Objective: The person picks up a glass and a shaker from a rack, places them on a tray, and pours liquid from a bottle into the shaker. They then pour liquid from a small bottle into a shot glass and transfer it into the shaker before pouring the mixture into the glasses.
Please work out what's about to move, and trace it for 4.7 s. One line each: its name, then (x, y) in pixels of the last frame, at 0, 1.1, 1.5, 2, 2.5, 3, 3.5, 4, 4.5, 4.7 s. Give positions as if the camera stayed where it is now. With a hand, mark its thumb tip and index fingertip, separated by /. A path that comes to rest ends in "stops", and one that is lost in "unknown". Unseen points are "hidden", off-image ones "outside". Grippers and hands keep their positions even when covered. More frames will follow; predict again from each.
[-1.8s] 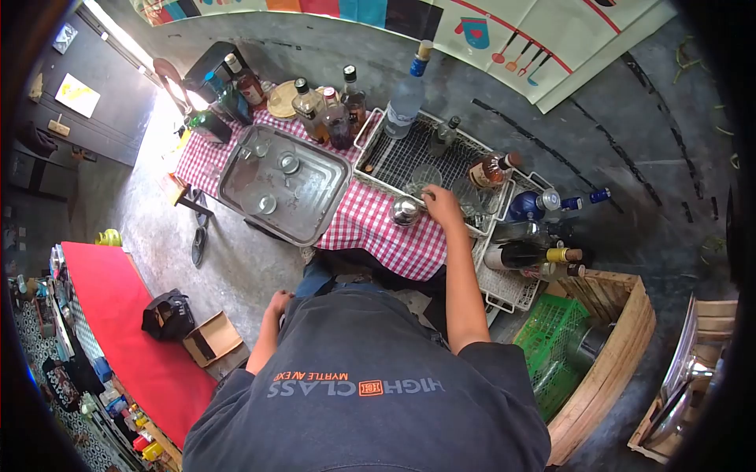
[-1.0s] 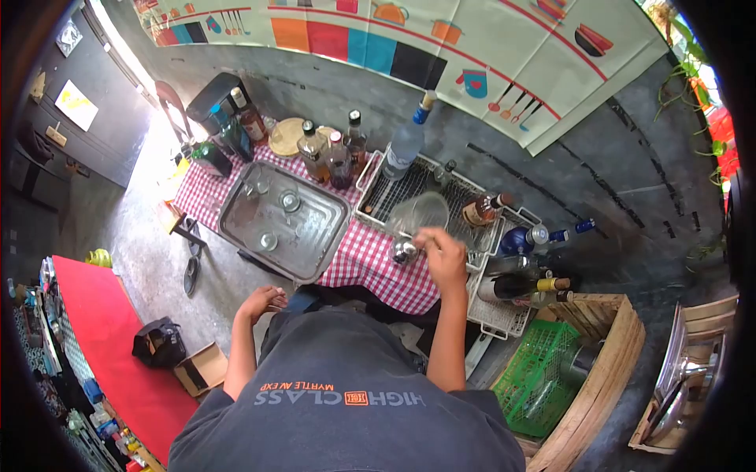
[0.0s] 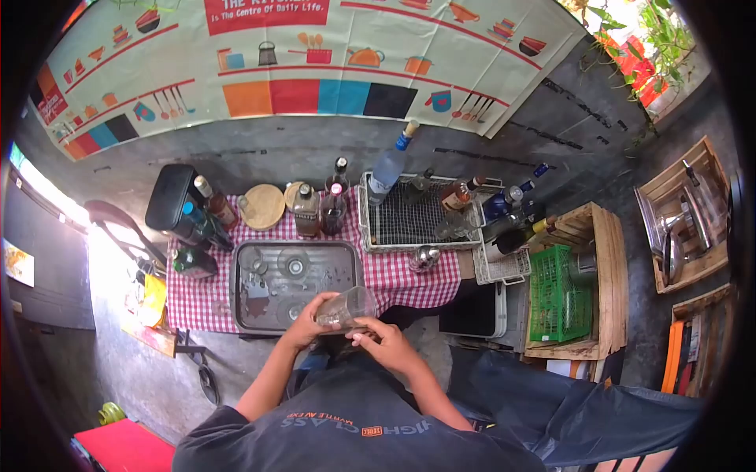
clear glass mug: (345, 310) (298, 356) (250, 324) (250, 312) stops
left hand: (341, 329)/(339, 297) (270, 349)/(293, 354) (226, 323)/(232, 322) (213, 348)/(210, 346) (203, 361)/(207, 359) (212, 356)/(212, 353) (207, 358)/(208, 353) (208, 357)/(209, 352) (209, 347)/(210, 348) (215, 344)/(214, 344)
right hand: (359, 336)/(352, 322) (290, 385)/(275, 342) (229, 344)/(226, 312) (234, 327)/(235, 300) (239, 325)/(241, 297) (238, 325)/(244, 295) (240, 325)/(245, 294) (240, 327)/(246, 293) (263, 361)/(278, 345) (299, 381)/(319, 375)

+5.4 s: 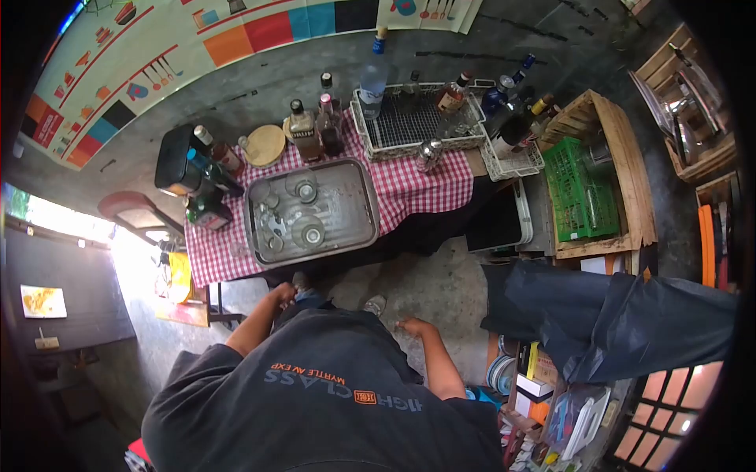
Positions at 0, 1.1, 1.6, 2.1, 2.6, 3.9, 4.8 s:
clear glass mug: (463, 122) (463, 122) (463, 122) (463, 122) (464, 120) (490, 89) (379, 170)
left hand: (299, 289)/(298, 294) (359, 262)/(356, 263) (362, 270)/(359, 274) (395, 291)/(392, 290) (409, 276)/(408, 280) (400, 272)/(397, 277) (371, 189)/(368, 192)
right hand: (394, 325)/(401, 324) (442, 316)/(440, 316) (478, 244)/(476, 241) (488, 152)/(484, 138) (472, 129)/(469, 131) (496, 101)/(496, 104) (392, 185)/(392, 186)

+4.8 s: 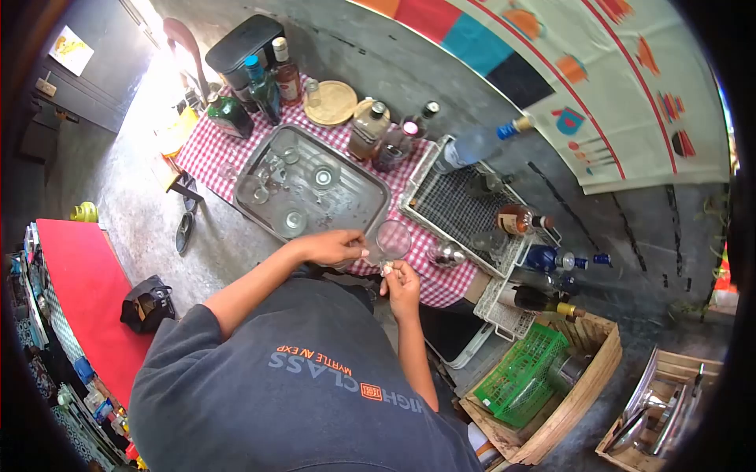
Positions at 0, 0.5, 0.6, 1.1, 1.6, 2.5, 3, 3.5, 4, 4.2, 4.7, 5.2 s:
clear glass mug: (389, 242) (360, 213) (362, 211) (366, 206) stops
clear wide-rimmed glass: (324, 176) (324, 176) (324, 176) (328, 177) (329, 179) stops
left hand: (365, 253)/(362, 247) (325, 219)/(328, 212) (317, 211)/(322, 203) (310, 183)/(322, 155) (312, 190)/(327, 153) (323, 198)/(338, 156) (280, 238)/(298, 195) (291, 247)/(305, 205) (287, 256)/(284, 210) (270, 251)/(262, 225) (245, 186)/(246, 155) (281, 146)/(290, 132)
right hand: (385, 266)/(385, 266) (349, 226)/(349, 226) (348, 225)/(349, 225) (350, 218)/(350, 219) (353, 213)/(354, 214) (355, 213)/(357, 218) (346, 244)/(350, 245) (336, 308)/(340, 311) (346, 305)/(348, 306) (345, 300)/(347, 301) (286, 206)/(292, 199) (287, 159)/(304, 154)

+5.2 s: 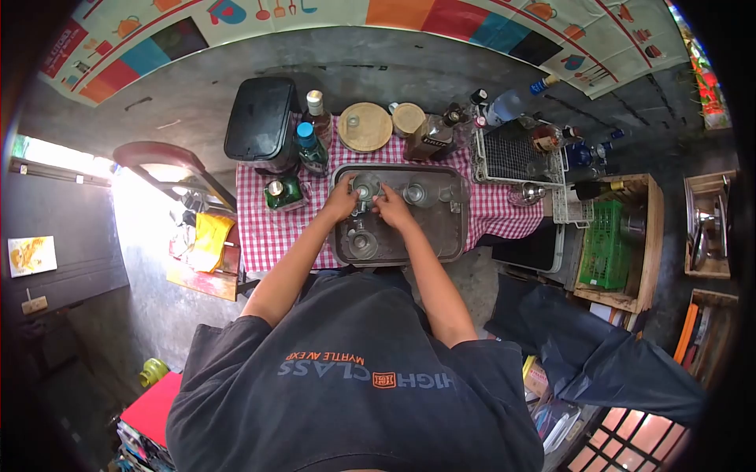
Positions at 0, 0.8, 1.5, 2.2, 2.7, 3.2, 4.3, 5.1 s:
clear glass mug: (360, 244) (360, 244) (361, 243) (380, 250) stops
clear glass mug: (366, 189) (381, 191) stops
left hand: (360, 191)/(356, 174) (374, 198)/(367, 183) (354, 247)/(350, 229) (369, 254)/(375, 235) (369, 254)/(371, 234) (362, 273)/(355, 267) (396, 284)/(394, 285) (459, 296)/(455, 297)
right hand: (373, 199)/(379, 185) (386, 201)/(392, 188) (372, 249)/(377, 229) (388, 256)/(395, 241) (394, 261)/(402, 241) (453, 279)/(451, 269) (503, 291)/(498, 288) (556, 182)/(559, 168)

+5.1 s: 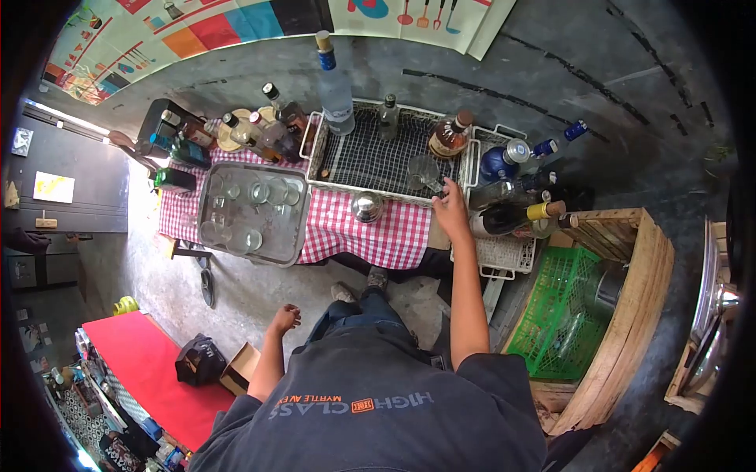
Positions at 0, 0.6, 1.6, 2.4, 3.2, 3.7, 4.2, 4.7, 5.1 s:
clear glass mug: (423, 172) (422, 174) (392, 265) (270, 240) (267, 247) (280, 247) (281, 245) (285, 244) (289, 244)
clear wide-rimmed glass: (249, 240) (249, 240) (249, 240) (249, 240) (249, 240) (249, 240) (249, 240) (234, 241) (244, 239)
left hand: (298, 309)/(299, 309) (309, 309)/(310, 310) (356, 281)/(360, 274) (255, 241)/(273, 232) (252, 240)/(260, 232) (262, 242)/(265, 235) (263, 245)/(263, 240) (230, 259)/(219, 227) (237, 257)/(242, 222)
right hand: (435, 198)/(447, 179) (428, 187)/(432, 188) (404, 282)/(401, 288) (274, 269)/(276, 262) (273, 245)/(273, 233) (290, 237)/(293, 223) (284, 246)/(286, 236) (282, 247)/(289, 244) (285, 248)/(290, 253)

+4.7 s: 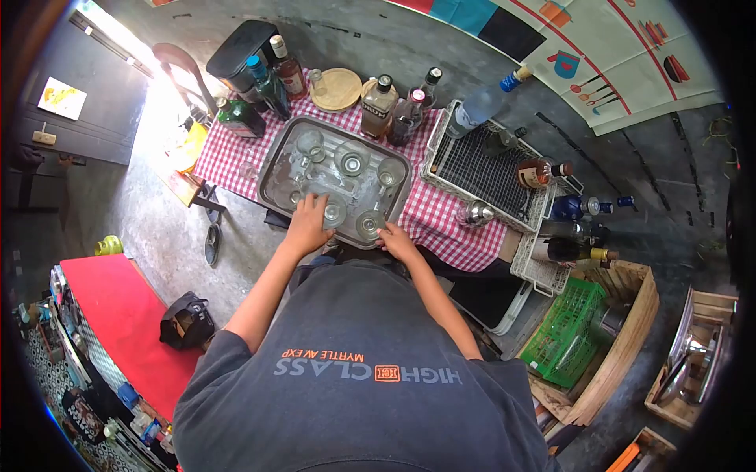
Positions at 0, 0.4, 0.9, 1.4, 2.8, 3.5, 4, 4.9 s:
left hand: (329, 232)/(327, 194) (326, 230)/(345, 194) (327, 227)/(346, 194) (299, 216)/(289, 179) (290, 209)/(293, 173) (289, 208)/(294, 174) (291, 209)/(291, 173) (287, 210)/(278, 174)
right hand: (376, 230)/(377, 226) (377, 231)/(375, 236) (378, 230)/(375, 236) (375, 229)/(380, 222) (365, 244)/(386, 206) (365, 241)/(372, 205) (363, 241)/(371, 204) (391, 253)/(412, 232)

